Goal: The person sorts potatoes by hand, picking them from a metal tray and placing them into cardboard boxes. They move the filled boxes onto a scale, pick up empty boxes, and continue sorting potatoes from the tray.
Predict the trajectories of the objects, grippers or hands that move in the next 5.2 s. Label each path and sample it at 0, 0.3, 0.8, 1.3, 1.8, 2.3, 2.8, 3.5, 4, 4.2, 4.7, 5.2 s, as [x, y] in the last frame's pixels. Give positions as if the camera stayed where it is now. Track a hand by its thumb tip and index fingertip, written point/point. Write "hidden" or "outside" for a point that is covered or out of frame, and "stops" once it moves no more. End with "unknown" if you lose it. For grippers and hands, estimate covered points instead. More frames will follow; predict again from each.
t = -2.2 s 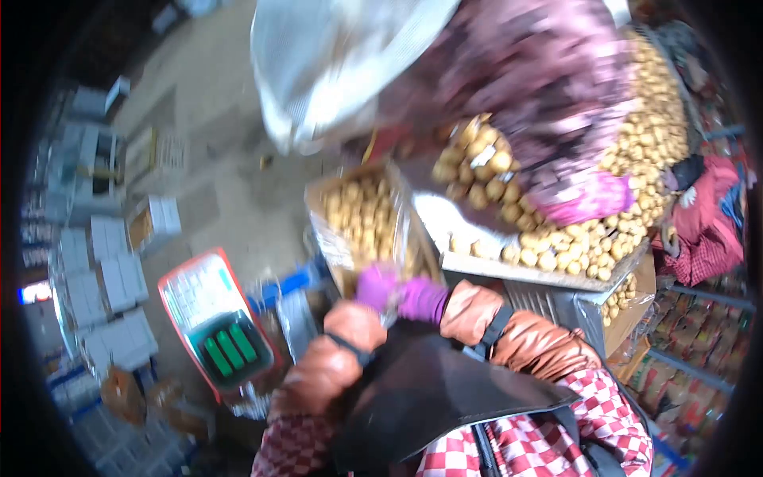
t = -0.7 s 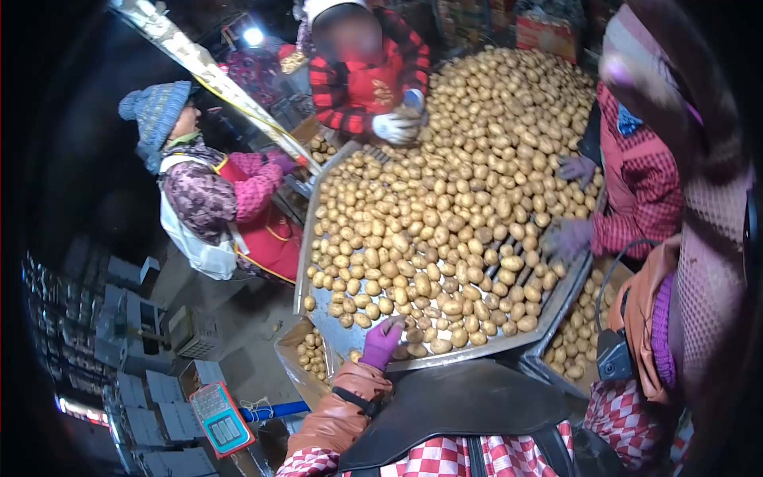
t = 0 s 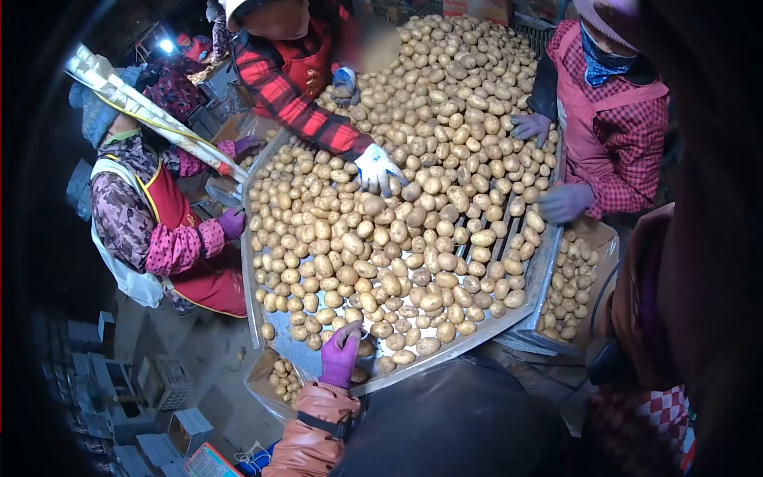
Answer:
handful of large potatoes: hidden hidden hidden hidden [483, 244] hidden hidden [490, 277] [524, 311] [539, 305] [514, 314] [598, 326]
left hand: [357, 334]/[358, 324] [357, 325]/[358, 316] [398, 302]/[395, 284] [420, 274]/[418, 257] [438, 309]/[438, 283] [401, 315]/[406, 305] [377, 259]/[361, 237] [416, 269]/[418, 244] [508, 315]/[514, 291] [486, 303]/[484, 283] [419, 342]/[415, 324] [344, 395]/[342, 380]
right hand: [642, 256]/[653, 106] [570, 165]/[555, 65] [474, 228]/[471, 212] [468, 250]/[474, 240] [475, 246]/[475, 230] [426, 274]/[421, 265] [428, 267]/[421, 256] [482, 286]/[484, 259] [543, 292]/[517, 292] [560, 289]/[535, 286] [525, 305]/[508, 301] [608, 326]/[604, 318]

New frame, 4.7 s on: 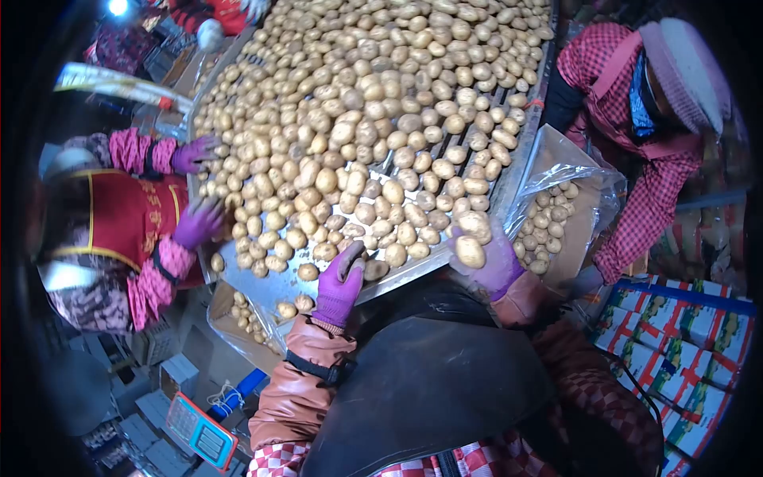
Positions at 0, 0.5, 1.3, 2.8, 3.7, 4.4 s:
empty plastic-lined cardboard box: hidden hidden [254, 442] [277, 437] [324, 455] [326, 412]
handful of large potatoes: [472, 240] [574, 267] hidden hidden hidden hidden
left hand: [360, 266]/[357, 245] [288, 327]/[285, 310] [270, 362]/[259, 361] [301, 449]/[303, 446] [374, 474]/[376, 472] [366, 448]/[367, 445]
right hand: [486, 230]/[466, 222] [586, 270]/[582, 259] [502, 291]/[484, 292] [332, 378]/[343, 366] [313, 369]/[303, 357] [405, 256]/[398, 231]

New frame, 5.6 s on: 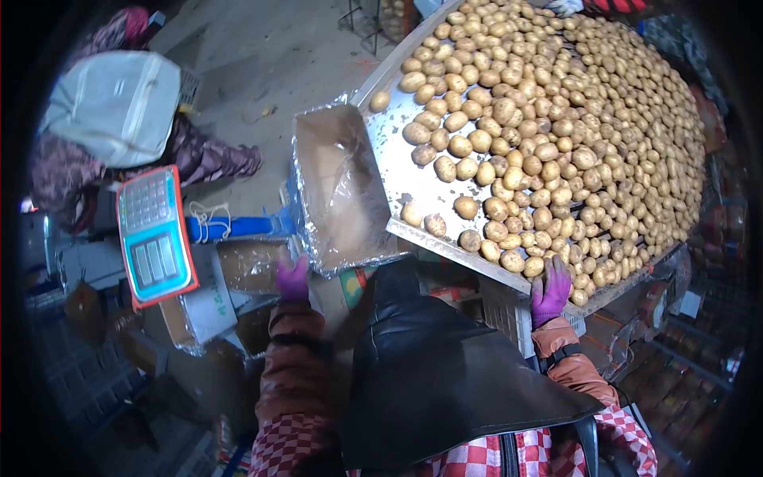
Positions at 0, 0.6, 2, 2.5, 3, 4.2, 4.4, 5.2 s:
empty plastic-lined cardboard box: [341, 187] [342, 184] [390, 147] stops
empty plastic-lined cardboard box: [200, 308] [200, 308] [200, 308] [190, 299] [241, 346] [566, 349] [579, 333] [619, 323]
left hand: [302, 255]/[286, 247] [334, 234]/[318, 222] [225, 338]/[211, 339] [222, 322]/[217, 324] [221, 398]/[221, 390] [483, 389]/[499, 374] [407, 310]/[417, 289] [496, 222]/[506, 191]
right hand: [536, 280]/[548, 260] [536, 279]/[551, 258] [454, 294]/[454, 276] [401, 363]/[399, 347] [397, 372]/[402, 359] [550, 384]/[561, 382] [569, 376]/[581, 371] [569, 277]/[580, 260]

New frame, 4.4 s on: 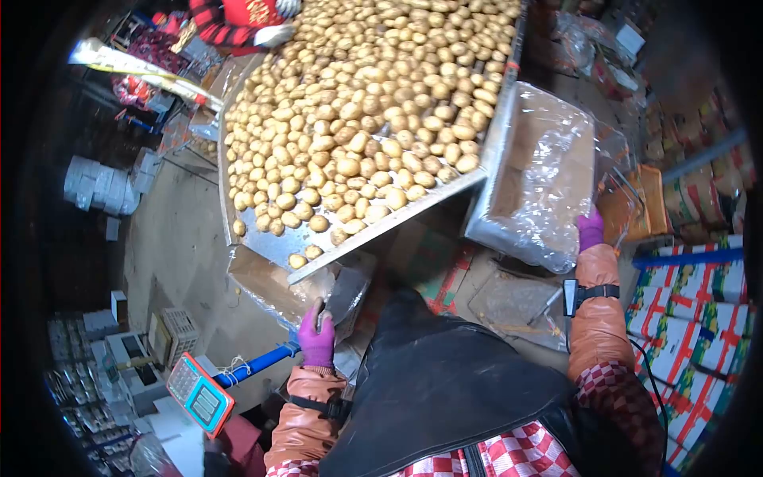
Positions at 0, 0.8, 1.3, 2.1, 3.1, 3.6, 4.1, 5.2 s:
empty plastic-lined cardboard box: [536, 179] [536, 133] stops
oval yellow potato: hidden hidden hidden hidden [351, 128] [354, 129] [495, 126] hidden
left hand: [328, 317]/[320, 300] [328, 214]/[315, 192] [323, 191]/[319, 174] [318, 219]/[315, 203] [304, 199]/[289, 182] [318, 158]/[309, 145] [325, 160]/[313, 151] [349, 211]/[333, 181]
right hand: [576, 214]/[582, 198] [405, 174]/[394, 156] [386, 193]/[382, 188] [366, 125]/[362, 128] [350, 117]/[345, 108] [359, 139]/[360, 129] [492, 147]/[487, 136] [561, 236]/[558, 233]

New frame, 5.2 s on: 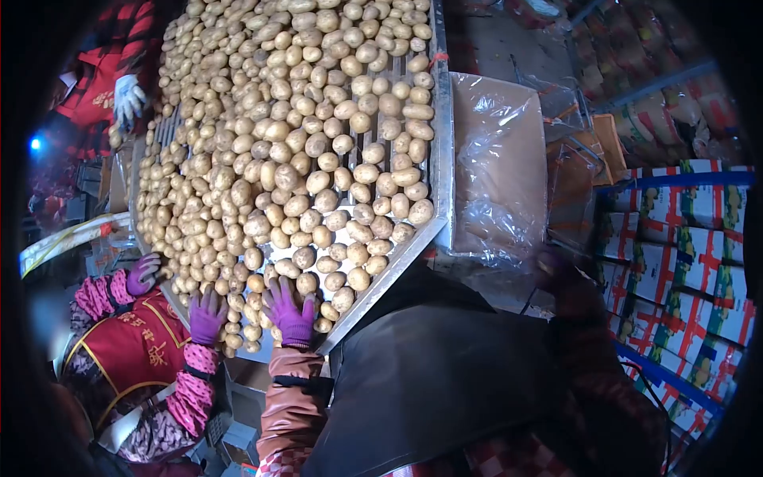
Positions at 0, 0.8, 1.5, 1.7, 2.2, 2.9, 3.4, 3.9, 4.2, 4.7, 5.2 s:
left hand: [313, 299]/[283, 277] [282, 360]/[275, 349] [278, 317]/[262, 308] [273, 333]/[259, 326] [270, 342]/[263, 334] [253, 295]/[229, 289] [259, 295]/[249, 287] [215, 280]/[199, 278] [256, 314]/[232, 310] [255, 341]/[244, 335] [254, 292]/[226, 284]
right hand: [530, 249]/[525, 244] [345, 260]/[328, 228] [331, 295]/[312, 290] [349, 254]/[333, 238] [308, 251]/[293, 231] [272, 293]/[257, 285] [291, 288]/[269, 278] [274, 271]/[263, 261] [270, 267]/[259, 256] [290, 250]/[281, 235] [264, 277]/[253, 266]

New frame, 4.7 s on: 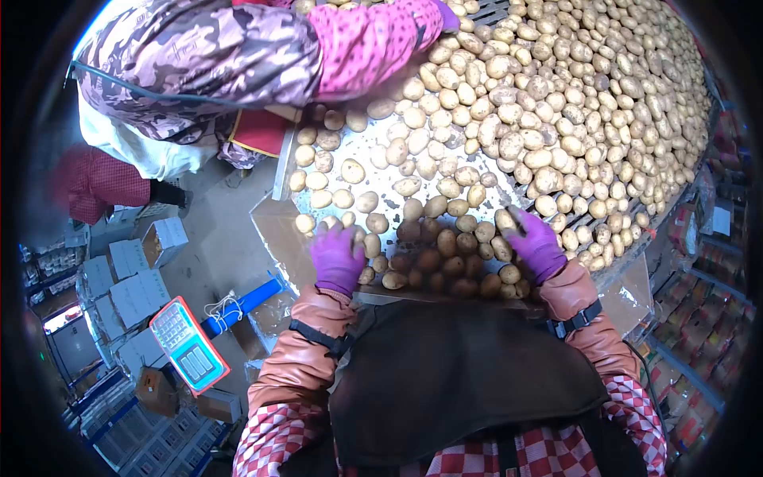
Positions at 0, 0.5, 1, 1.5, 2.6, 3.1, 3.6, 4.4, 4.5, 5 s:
yellow potato: hidden hidden hidden hidden [519, 233] [617, 330] hidden hidden hidden hidden
left hand: [361, 241]/[356, 224] [414, 205]/[398, 167] [441, 263]/[450, 242] [441, 236]/[447, 211] [414, 257]/[424, 242] [501, 208]/[509, 184] [491, 162]/[490, 130] [399, 271]/[405, 243] [396, 276]/[401, 249] [399, 294]/[409, 282]
right hand: [503, 233]/[504, 210] [474, 229]/[470, 207] [471, 244]/[472, 214] [486, 284]/[486, 261] [512, 242]/[529, 218] [616, 324]/[625, 317] [526, 281]/[523, 262] [605, 317]/[618, 307] [557, 307]/[572, 285] [483, 245]/[496, 206]

